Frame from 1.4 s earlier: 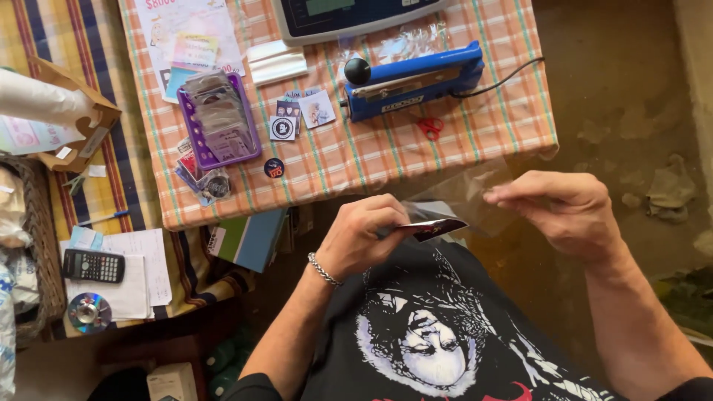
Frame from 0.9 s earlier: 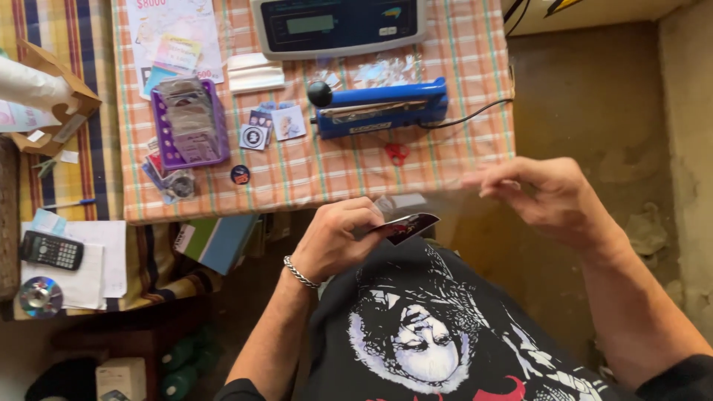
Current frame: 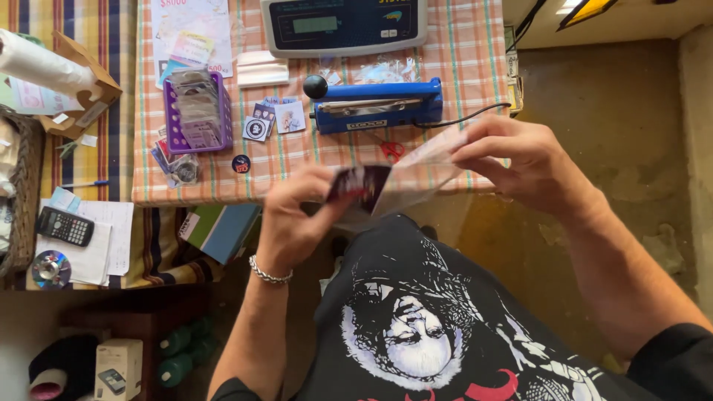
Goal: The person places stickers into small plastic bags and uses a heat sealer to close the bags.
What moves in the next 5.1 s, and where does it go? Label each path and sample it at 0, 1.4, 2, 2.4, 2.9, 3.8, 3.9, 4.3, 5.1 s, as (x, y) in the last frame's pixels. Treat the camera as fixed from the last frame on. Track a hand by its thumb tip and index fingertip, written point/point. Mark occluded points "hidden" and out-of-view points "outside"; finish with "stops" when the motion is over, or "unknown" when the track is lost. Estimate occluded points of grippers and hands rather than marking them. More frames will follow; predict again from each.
dark sticker with red figure: (361, 186) (402, 155) (411, 159) (401, 166) (418, 187) (465, 180) (465, 175) (455, 200) (464, 218)
clear plastic bag: (414, 178) (414, 189) (418, 185) (426, 178) (429, 203) (470, 194) (466, 198) (471, 210) (472, 221)
left hand: (351, 197)/(345, 200) (386, 160)/(368, 172) (407, 155)/(388, 170) (382, 167)/(371, 178) (411, 192)/(412, 181) (458, 180)/(451, 153) (459, 168)/(455, 152) (440, 192)/(443, 191) (452, 213)/(456, 210)
right hand: (457, 166)/(455, 163) (407, 170)/(400, 164) (444, 157)/(448, 114) (435, 151)/(438, 139) (441, 160)/(441, 157) (474, 174)/(474, 158) (470, 172)/(467, 154) (462, 172)/(457, 163) (457, 185)/(452, 184)

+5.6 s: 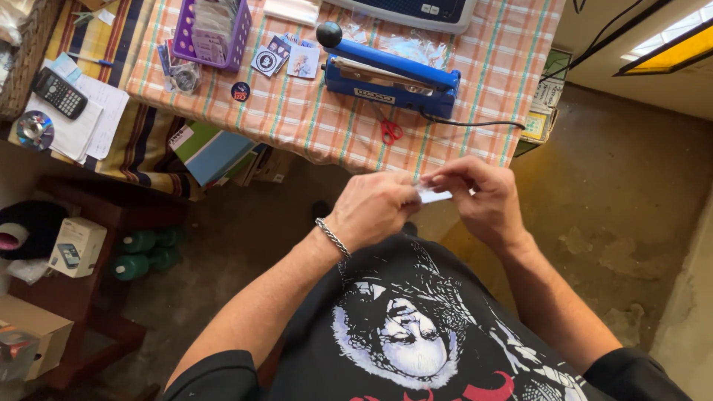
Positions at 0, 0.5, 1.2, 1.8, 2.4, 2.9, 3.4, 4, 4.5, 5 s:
dark sticker with red figure: (430, 195) (423, 215) (431, 184) (401, 197) (412, 174) (445, 155) (454, 165) (410, 161) (420, 150) (343, 146)
clear plastic bag: (431, 204) (421, 224) (415, 199) (398, 207) (399, 190) (424, 166) (441, 168) (420, 168) (425, 165) (414, 141)
left hand: (419, 207)/(414, 203) (423, 187)/(423, 163) (351, 196)/(360, 167) (376, 172)/(379, 172) (374, 196)/(372, 192) (344, 159)/(339, 161) (318, 133)/(316, 132) (317, 138)/(316, 128) (331, 147)/(329, 126) (353, 173)/(363, 101)
right hand: (431, 177)/(429, 173) (413, 199)/(417, 194) (450, 163)/(450, 159) (422, 176)/(412, 168) (425, 145)/(425, 138) (478, 117)/(475, 108) (485, 126)/(492, 126) (461, 158)/(454, 147) (429, 173)/(436, 184) (446, 118)/(446, 113)

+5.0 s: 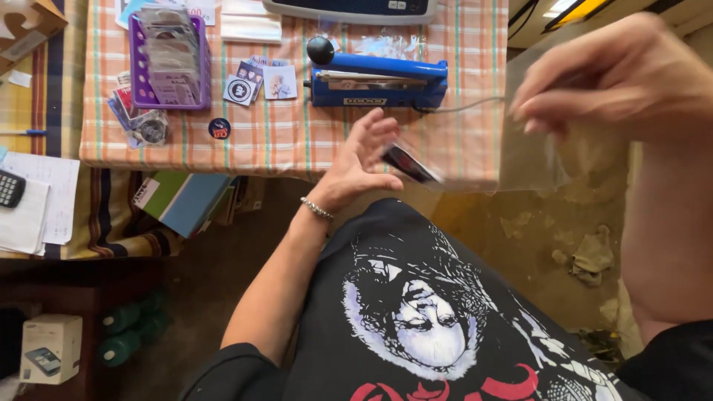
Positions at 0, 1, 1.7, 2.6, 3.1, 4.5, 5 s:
dark sticker with red figure: (410, 165) (386, 151) (381, 141) (293, 155) (201, 133) (363, 96) (369, 90)
clear plastic bag: (490, 145) (404, 172) (395, 172) (342, 168) (240, 52) (365, 43) (379, 48)
left hand: (398, 186)/(381, 112) (375, 149)/(373, 150) (363, 165)/(364, 168) (291, 154)/(285, 161) (196, 134)/(192, 169) (359, 97)/(365, 128) (366, 92)/(376, 99)
right hand: (526, 116)/(518, 111) (406, 159)/(400, 149) (395, 161)/(392, 146) (407, 172)/(396, 154) (281, 2)/outside outside (334, 53)/(315, 47)

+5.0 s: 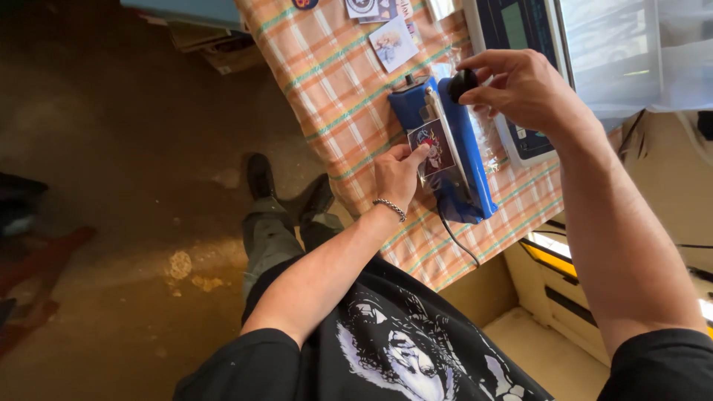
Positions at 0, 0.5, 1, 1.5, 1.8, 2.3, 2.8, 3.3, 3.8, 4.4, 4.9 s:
dark sticker with red figure: (431, 147) (431, 151) (430, 150) (431, 150) (432, 151) (407, 180) (293, 206) (328, 194) (347, 184) (419, 197) (419, 217)
clear plastic bag: (474, 134) (477, 137) (474, 134) (475, 136) (478, 134) (486, 136) (486, 136) (487, 158) (514, 141) (501, 245) (501, 245)
left hand: (428, 145)/(425, 159) (430, 148)/(422, 169) (430, 146)/(421, 165) (426, 142)/(420, 155) (419, 136)/(420, 145) (387, 176)/(390, 183) (269, 209)/(274, 214) (304, 192)/(303, 194) (324, 180)/(323, 186) (404, 185)/(398, 195) (413, 222)/(398, 223)
right hand: (464, 100)/(458, 73) (454, 95)/(450, 77) (454, 94)/(450, 79) (447, 96)/(447, 84) (448, 96)/(448, 87) (448, 95)/(447, 83) (481, 79)/(471, 77) (450, 127)/(453, 125) (548, 135)/(549, 132) (436, 217)/(433, 214) (448, 222)/(446, 222)

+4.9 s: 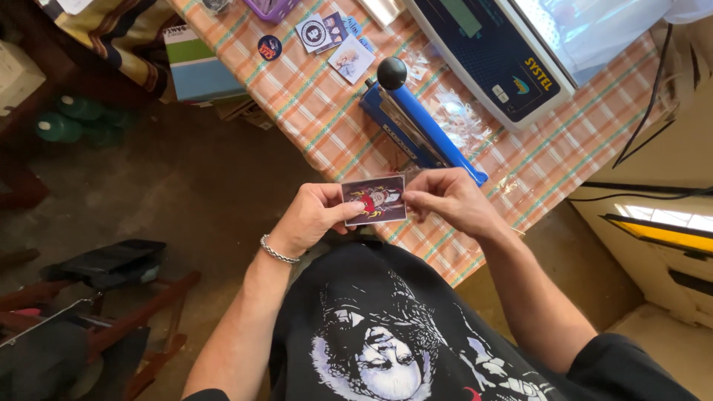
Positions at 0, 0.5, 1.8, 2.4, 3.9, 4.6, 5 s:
dark sticker with red figure: (374, 200) (353, 126) (398, 144) (399, 144) (372, 177) (392, 166) (324, 111)
left hand: (368, 206)/(359, 210) (350, 135)/(348, 137) (394, 152)/(386, 163) (385, 138)/(385, 146) (354, 183)/(354, 182) (378, 160)/(377, 164) (318, 113)/(313, 122)
right hand: (403, 200)/(403, 200) (381, 74)/(379, 49) (380, 79)/(381, 72) (382, 81)/(387, 76) (391, 170)/(388, 164) (399, 171)/(394, 175) (320, 88)/(313, 105)

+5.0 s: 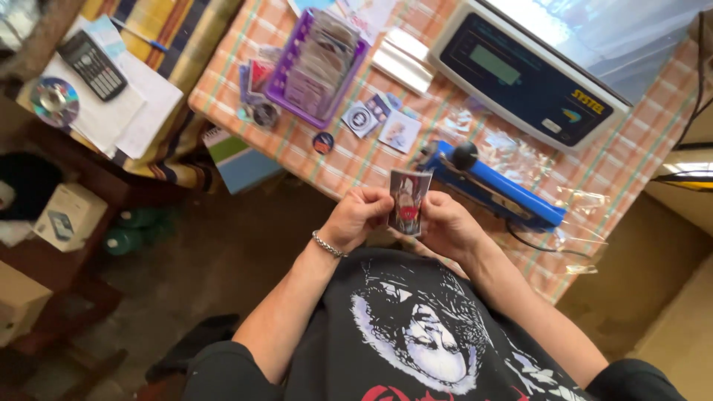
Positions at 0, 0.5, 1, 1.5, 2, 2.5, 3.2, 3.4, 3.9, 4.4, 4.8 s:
dark sticker with red figure: (409, 203) (352, 198) (240, 80) hidden hidden hidden hidden hidden hidden hidden hidden
clear plastic bag: (582, 231) (582, 231) (582, 231) (582, 231) (606, 277) (635, 266) (489, 229) (495, 251) (483, 246) (487, 234) (518, 244)
left hand: (396, 199)/(392, 208) (345, 189)/(351, 161) (237, 93)/(234, 103) (319, 171)/(311, 174) (486, 245)/(487, 213) (523, 241)/(525, 247) (503, 262)/(503, 205) (480, 242)/(475, 243) (460, 244)/(454, 243) (401, 153)/(405, 128) (389, 138)/(386, 128)
right hand: (413, 195)/(406, 207) (356, 200)/(356, 176) (432, 247)/(433, 234) (530, 269)/(574, 262) (587, 290)/(599, 290) (676, 290)/(664, 293) (508, 224)/(515, 218) (495, 237)/(521, 210) (501, 240)/(497, 232) (504, 248)/(496, 248) (540, 259)/(527, 255)

